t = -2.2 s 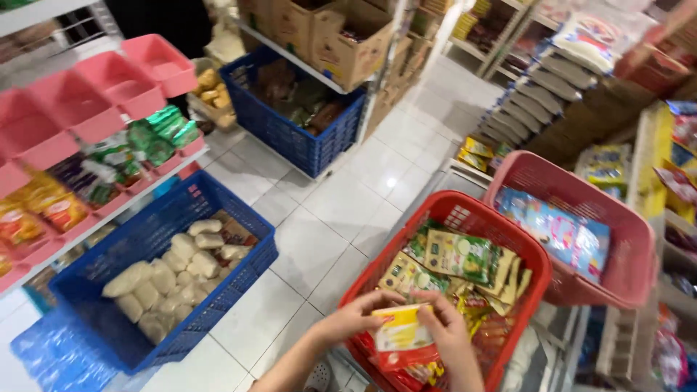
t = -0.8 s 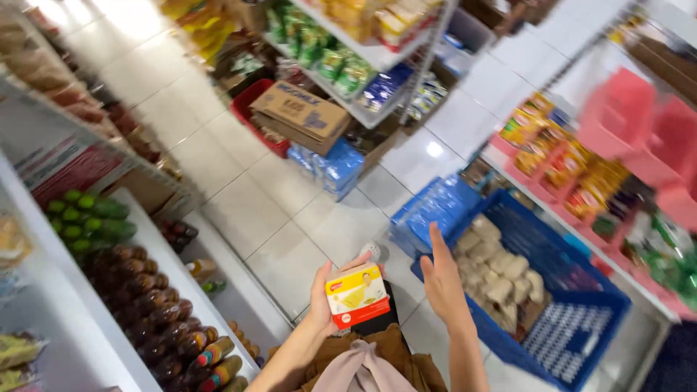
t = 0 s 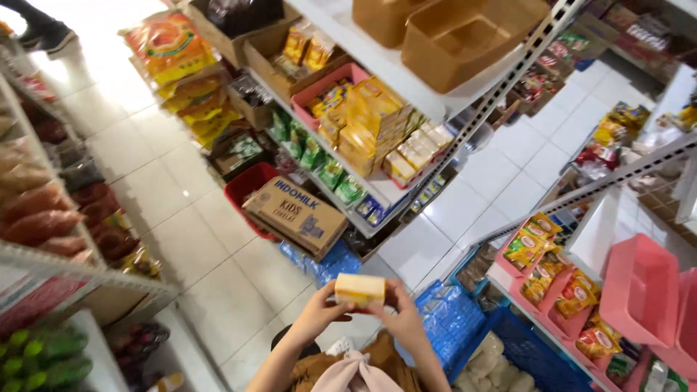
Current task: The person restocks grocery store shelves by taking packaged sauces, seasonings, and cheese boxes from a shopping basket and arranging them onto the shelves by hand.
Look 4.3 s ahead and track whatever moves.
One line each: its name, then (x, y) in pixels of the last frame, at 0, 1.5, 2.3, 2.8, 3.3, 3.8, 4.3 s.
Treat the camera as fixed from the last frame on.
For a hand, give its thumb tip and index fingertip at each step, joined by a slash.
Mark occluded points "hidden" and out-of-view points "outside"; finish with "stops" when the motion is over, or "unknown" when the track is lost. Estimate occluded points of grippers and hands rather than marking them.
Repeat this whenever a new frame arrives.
yellow and red cheese box: (360, 292) (400, 172) hidden hidden hidden hidden hidden
left hand: (353, 306)/(352, 284) (386, 184)/(395, 186) outside outside outside outside outside
right hand: (373, 305)/(378, 284) (400, 237)/(427, 237) outside outside outside outside outside

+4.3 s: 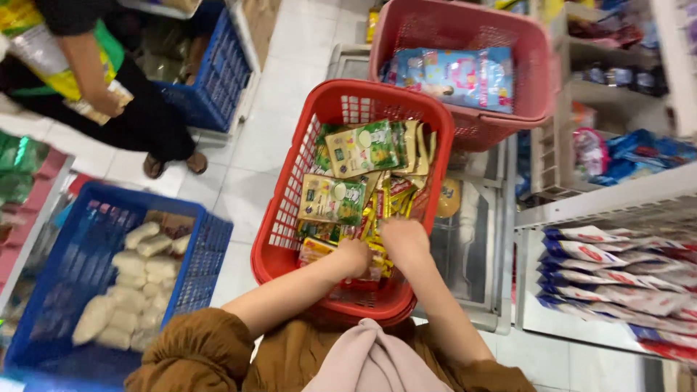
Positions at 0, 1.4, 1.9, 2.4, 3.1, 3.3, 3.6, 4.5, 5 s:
yellow and red cheese box: (374, 267) (387, 267) (393, 234) (403, 240) (384, 225) (383, 214) (361, 211) (353, 243) (180, 311)
left hand: (368, 274)/(364, 264) (384, 275)/(378, 263) (396, 233)/(393, 202) (391, 229)/(417, 209) (374, 202)/(399, 193) (351, 197)/(384, 189) (333, 193)/(368, 191) (321, 242)/(338, 227) (127, 368)/(146, 341)
right hand: (393, 234)/(389, 229) (387, 230)/(384, 209) (416, 231)/(414, 201) (418, 239)/(424, 207) (385, 246)/(398, 207) (347, 256)/(358, 208) (361, 232)/(383, 193) (356, 263)/(358, 238) (207, 319)/(199, 295)

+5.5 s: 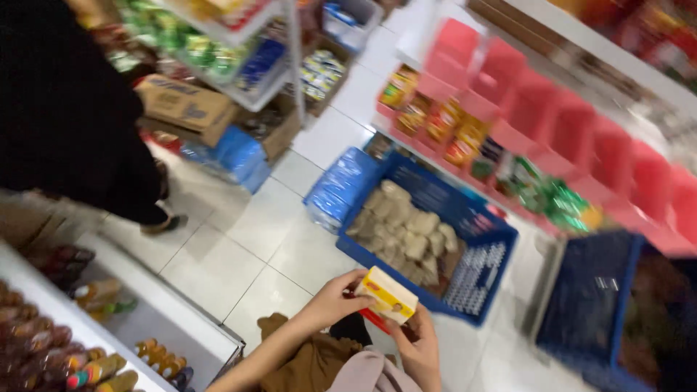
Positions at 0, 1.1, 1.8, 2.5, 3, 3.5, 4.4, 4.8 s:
yellow and red cheese box: (386, 298) (221, 77) (238, 24) hidden hidden hidden hidden hidden
left hand: (372, 299)/(376, 275) (224, 94)/(213, 75) (237, 42)/(230, 28) (281, 113)/(289, 103) (306, 256)/(319, 259) (346, 358)/(354, 368) outside outside
right hand: (390, 319)/(400, 295) (226, 74)/(226, 51) (238, 27)/(252, 18) (302, 154)/(323, 149) (306, 302)/(321, 308) (319, 389)/outside outside outside

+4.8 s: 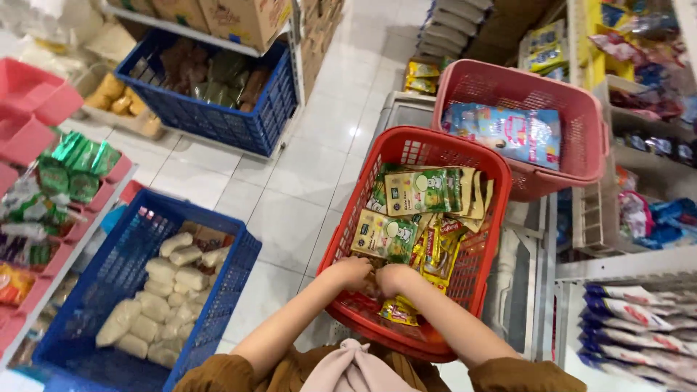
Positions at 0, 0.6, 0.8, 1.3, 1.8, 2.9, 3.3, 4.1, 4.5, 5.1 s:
yellow and red cheese box: hidden hidden hidden hidden hidden (361, 265) outside outside outside outside
left hand: (370, 285)/(366, 277) (365, 298)/(362, 281) (364, 296)/(363, 280) (367, 297)/(371, 280) (366, 300)/(367, 283) (343, 311)/(320, 257) outside outside outside outside
right hand: (382, 301)/(386, 293) (372, 310)/(377, 296) (368, 304)/(370, 289) (364, 315)/(370, 301) (371, 312)/(368, 303) (320, 321)/(304, 300) outside outside outside outside

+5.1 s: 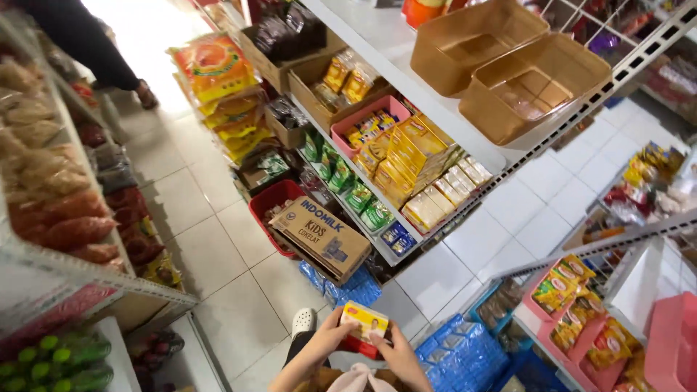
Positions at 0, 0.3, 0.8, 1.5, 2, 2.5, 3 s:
yellow and red cheese box: (363, 329) (364, 292) (429, 267) (498, 166) (481, 160) hidden hidden
left hand: (354, 324)/(357, 311) (358, 285)/(362, 277) (426, 263)/(425, 258) (480, 175)/(485, 175) (480, 164)/(478, 155) (494, 211)/(497, 192) (456, 324)/(473, 309)
right hand: (375, 338)/(377, 323) (371, 301)/(376, 291) (436, 275)/(444, 271) (501, 175)/(506, 168) (479, 178)/(490, 162) (509, 226)/(522, 207) (484, 352)/(502, 345)

